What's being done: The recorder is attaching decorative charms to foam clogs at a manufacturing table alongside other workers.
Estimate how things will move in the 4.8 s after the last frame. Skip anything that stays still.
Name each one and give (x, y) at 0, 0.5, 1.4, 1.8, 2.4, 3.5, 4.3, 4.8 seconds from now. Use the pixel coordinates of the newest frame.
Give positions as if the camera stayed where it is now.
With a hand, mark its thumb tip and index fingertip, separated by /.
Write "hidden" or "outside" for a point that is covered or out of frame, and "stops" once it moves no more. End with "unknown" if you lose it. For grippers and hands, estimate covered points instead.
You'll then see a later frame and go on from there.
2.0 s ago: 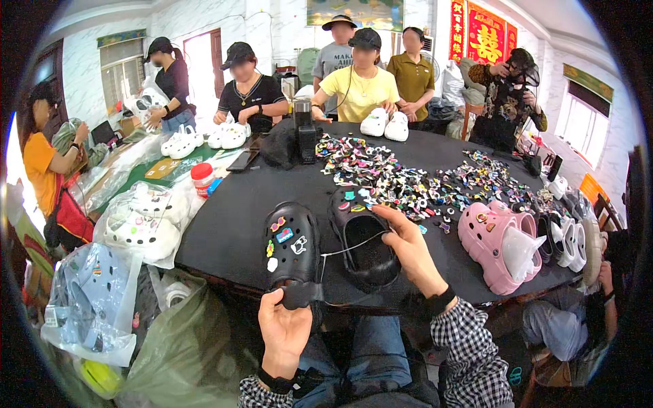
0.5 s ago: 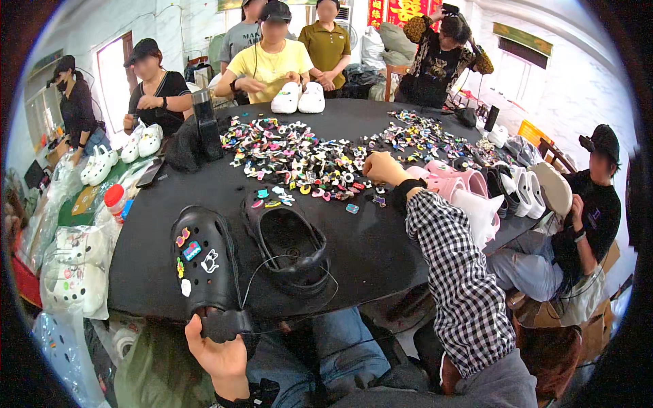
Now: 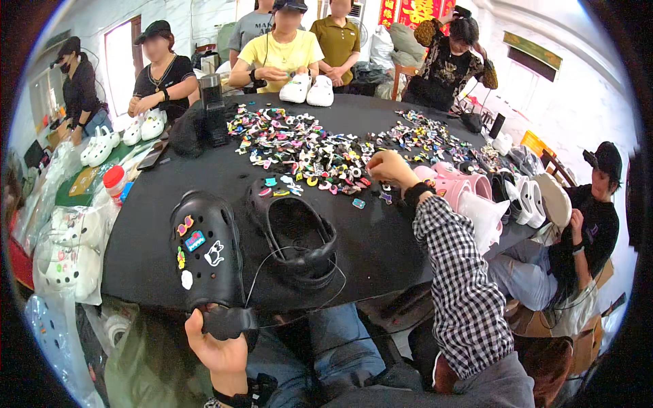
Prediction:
black clog with sunglasses and flower charms: (209, 257) (211, 253) (227, 256) (233, 262) (235, 262) (231, 260) (228, 259) (239, 263)
small white cartoon charm: (367, 168) (358, 160) (243, 277) (252, 283) (252, 287) (244, 268) (269, 276) (260, 292)
left hand: (190, 317)/(197, 288) (196, 306)/(203, 286) (252, 307)/(245, 288) (265, 309)/(251, 288) (258, 314)/(250, 293) (257, 313)/(245, 289) (254, 310)/(248, 290) (265, 314)/(252, 293)
right hand: (373, 172)/(369, 168) (364, 163)/(359, 157) (249, 279)/(251, 268) (259, 285)/(264, 275) (261, 284)/(257, 273) (253, 275)/(247, 258) (267, 287)/(268, 270) (266, 301)/(262, 285)

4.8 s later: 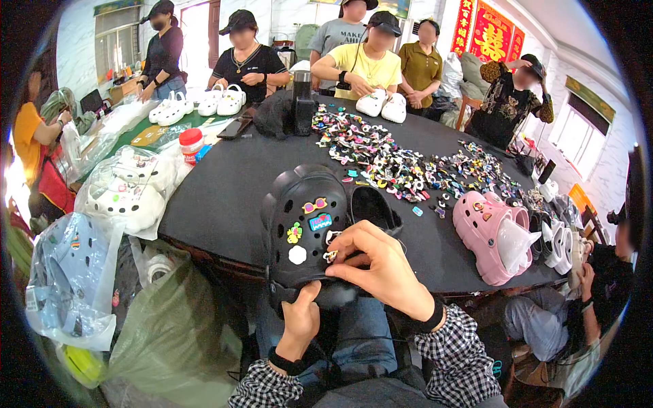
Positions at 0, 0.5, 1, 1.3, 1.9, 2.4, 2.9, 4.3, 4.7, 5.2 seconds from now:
black clog with sunglasses and flower charms: (308, 235) (317, 238) (316, 237) (311, 237) (308, 237) (305, 244) (304, 242) (300, 239) (302, 250) (301, 252)
small white cartoon charm: (331, 256) (341, 262) (334, 258) (328, 258) (325, 255) (318, 262) (313, 261) (318, 261) (322, 267) (312, 269)
right hand: (332, 266)/(335, 250) (350, 262)/(349, 254) (344, 253)/(331, 184) (333, 261)/(318, 179) (328, 260)/(324, 166) (323, 264)/(318, 174) (319, 261)/(314, 176) (325, 263)/(321, 250) (328, 268)/(280, 219) (322, 265)/(275, 226)

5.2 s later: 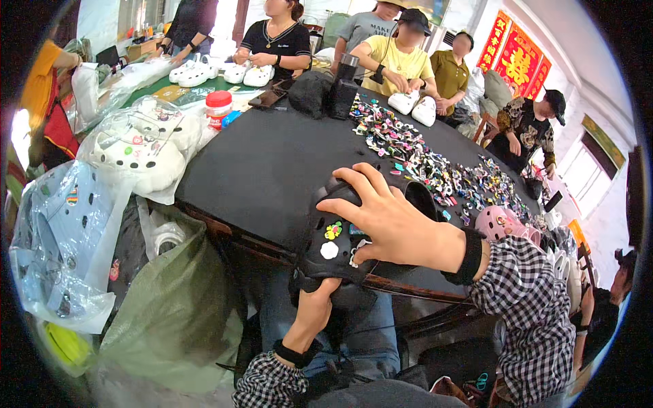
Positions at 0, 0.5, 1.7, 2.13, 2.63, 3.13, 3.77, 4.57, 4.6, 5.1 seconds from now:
black clog with sunglasses and flower charms: (335, 240) (332, 236) (327, 234) (323, 231) (305, 228) (304, 198) (315, 197) (329, 216) (329, 220) (359, 219)
black clog with small colorful charms: (420, 202) (420, 202) (420, 202) (420, 202) (420, 202) (418, 215) (409, 212) (401, 204) (400, 206) (412, 206)
small white cartoon charm: (355, 259) (351, 255) (350, 259) (336, 255) (330, 250) (351, 201) (367, 165) hidden hidden hidden
left hand: (337, 277)/(337, 259) (337, 277)/(335, 260) (329, 274)/(328, 255) (317, 274)/(324, 259) (297, 261)/(313, 248) (324, 233)/(334, 212) (353, 186)/(358, 177) (324, 254)/(329, 223) (318, 253)/(322, 223) (354, 260)/(338, 225)
right hand: (362, 256)/(324, 207) (359, 248)/(324, 206) (359, 247)/(333, 184) (419, 250)/(417, 210) (424, 271)/(441, 229) (405, 269)/(420, 231) (404, 271)/(418, 239) (381, 277)/(365, 245) (382, 276)/(367, 248) (407, 280)/(398, 254)

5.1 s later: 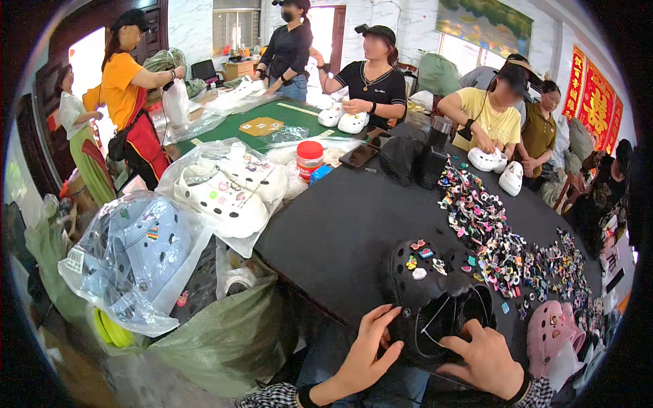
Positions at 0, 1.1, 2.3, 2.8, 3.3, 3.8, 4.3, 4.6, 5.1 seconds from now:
black clog with sunglasses and flower charms: (423, 296) (410, 230) (274, 144) stops
black clog with small colorful charms: (471, 301) (461, 215) (264, 136) stops
pair of white clogs with charms: (230, 191) (230, 191) (230, 191) (224, 191) (289, 152) (397, 296) (391, 309) (386, 304) (390, 262)
clear plastic bag with barcode label: (227, 194) (227, 194) (227, 194) (222, 197) (284, 157) (394, 300) (396, 311) (394, 304) (401, 274)
left hand: (400, 343)/(397, 309) (376, 281)/(378, 269) (377, 273)/(373, 259) (373, 277)/(370, 268) (366, 265)/(366, 252) (346, 328)/(354, 315) (327, 338)/(335, 325) (333, 347)/(326, 323) (284, 295)/(281, 265)
right hand: (440, 370)/(440, 348) (470, 277)/(465, 252) (255, 179)/(252, 174) (238, 179)/(236, 168) (326, 133)/(329, 113) (425, 247)/(448, 245) (446, 277)/(414, 266) (424, 291)/(412, 283) (439, 207)/(443, 202)

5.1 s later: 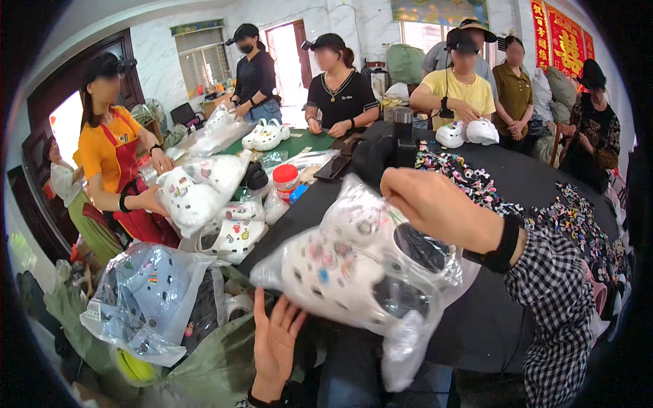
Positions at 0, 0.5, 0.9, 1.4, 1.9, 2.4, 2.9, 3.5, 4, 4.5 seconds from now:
pair of white clogs with charms: (362, 265) (369, 260) (377, 260) stops
clear plastic bag with barcode label: (367, 275) (373, 273) (371, 278) (375, 284) (378, 283) (378, 280) (377, 282) stops
left hand: (268, 311)/(268, 286) (274, 320)/(297, 302) (304, 349)/(298, 320) (331, 365)/(325, 336) (321, 360)/(316, 334) (313, 355)/(309, 330) (310, 353)/(312, 333) (311, 354)/(320, 345) (326, 359)/(323, 357) (324, 361)/(322, 360)
right hand: (393, 202)/(395, 196) (414, 222)/(409, 213) (428, 337)/(423, 318) (450, 327)/(448, 319) (346, 380)/(338, 371) (374, 364)/(368, 359) (479, 308)/(477, 302) (490, 296)/(494, 293) (442, 345)/(440, 333) (425, 340)/(431, 325)

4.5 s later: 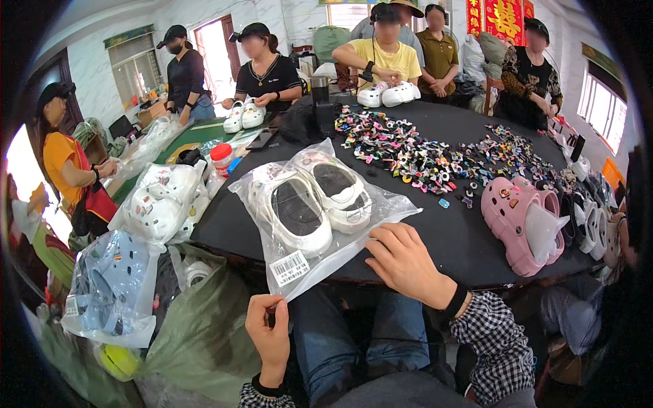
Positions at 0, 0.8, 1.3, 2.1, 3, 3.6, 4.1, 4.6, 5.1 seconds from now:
pair of white clogs with charms: (309, 200) (309, 200) (309, 200) (331, 229) (342, 242) (388, 224) (395, 232) (412, 232) (405, 237)
clear plastic bag with barcode label: (314, 217) (319, 220) (319, 218) (332, 237) (344, 245) (311, 233) (322, 253) (237, 247) (241, 146)
left hand: (283, 303)/(281, 303) (289, 304)/(285, 300) (297, 311)/(294, 303) (402, 332)/(413, 308) (268, 208)/(261, 205) (202, 203)/(213, 210) (239, 244)/(241, 237) (156, 236)/(155, 226) (204, 111)/(183, 95)
right hand: (371, 261)/(371, 242) (375, 284)/(370, 274) (350, 244)/(334, 215) (375, 249)/(366, 235) (394, 245)/(389, 233) (444, 233)/(443, 219) (449, 237)/(449, 226) (466, 242)/(467, 232) (457, 241)/(458, 231)

